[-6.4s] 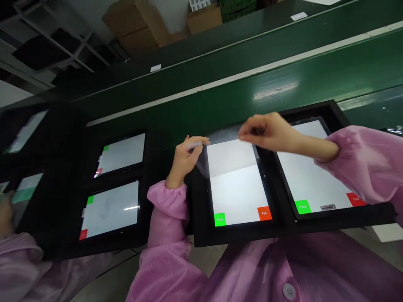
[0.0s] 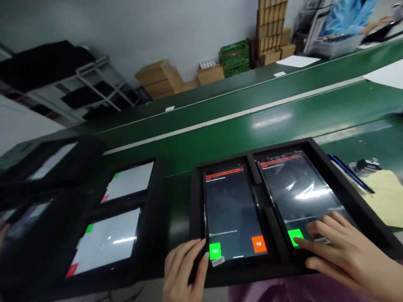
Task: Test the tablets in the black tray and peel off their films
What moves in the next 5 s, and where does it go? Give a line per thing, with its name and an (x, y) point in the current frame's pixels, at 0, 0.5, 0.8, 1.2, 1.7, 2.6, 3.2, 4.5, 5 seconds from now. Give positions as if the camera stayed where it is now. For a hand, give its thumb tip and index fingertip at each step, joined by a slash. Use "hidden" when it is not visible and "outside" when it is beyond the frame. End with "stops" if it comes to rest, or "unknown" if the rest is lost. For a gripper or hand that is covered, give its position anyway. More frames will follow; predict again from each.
black tray with two tablets: (269, 208) (269, 208) (269, 208) (269, 208) (269, 208) (269, 208) (269, 208) hidden outside
left hand: (199, 255)/(203, 243) (207, 274)/(211, 244) (214, 187)/(214, 177) (208, 187)/(211, 180) (211, 186)/(213, 180) (234, 179)/(230, 168) (240, 188)/(237, 178) unknown
right hand: (309, 255)/(295, 245) (303, 197)/(289, 193) (265, 167)/(265, 164) (272, 166)/(269, 166) (270, 169)/(265, 168) (322, 160)/(298, 160) (323, 163)/(302, 166) unknown

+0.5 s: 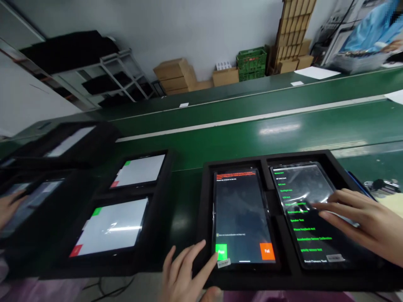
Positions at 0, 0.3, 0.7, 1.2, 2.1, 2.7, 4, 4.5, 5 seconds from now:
black tray with two tablets: (276, 216) (276, 216) (276, 216) (276, 216) (276, 216) (276, 216) hidden outside outside
black tray with two tablets: (127, 195) (127, 195) (127, 195) (127, 195) (127, 195) (127, 195) hidden hidden (251, 201)
left hand: (212, 273)/(217, 243) (225, 187)/(225, 177) (218, 185)/(221, 179) (220, 185)/(221, 179) (245, 181)/(241, 170) (250, 191)/(247, 180) unknown
right hand: (320, 208)/(303, 203) (278, 174)/(276, 170) (286, 173)/(280, 173) (281, 176)/(276, 175) (342, 173)/(313, 170) (341, 176)/(316, 177) unknown

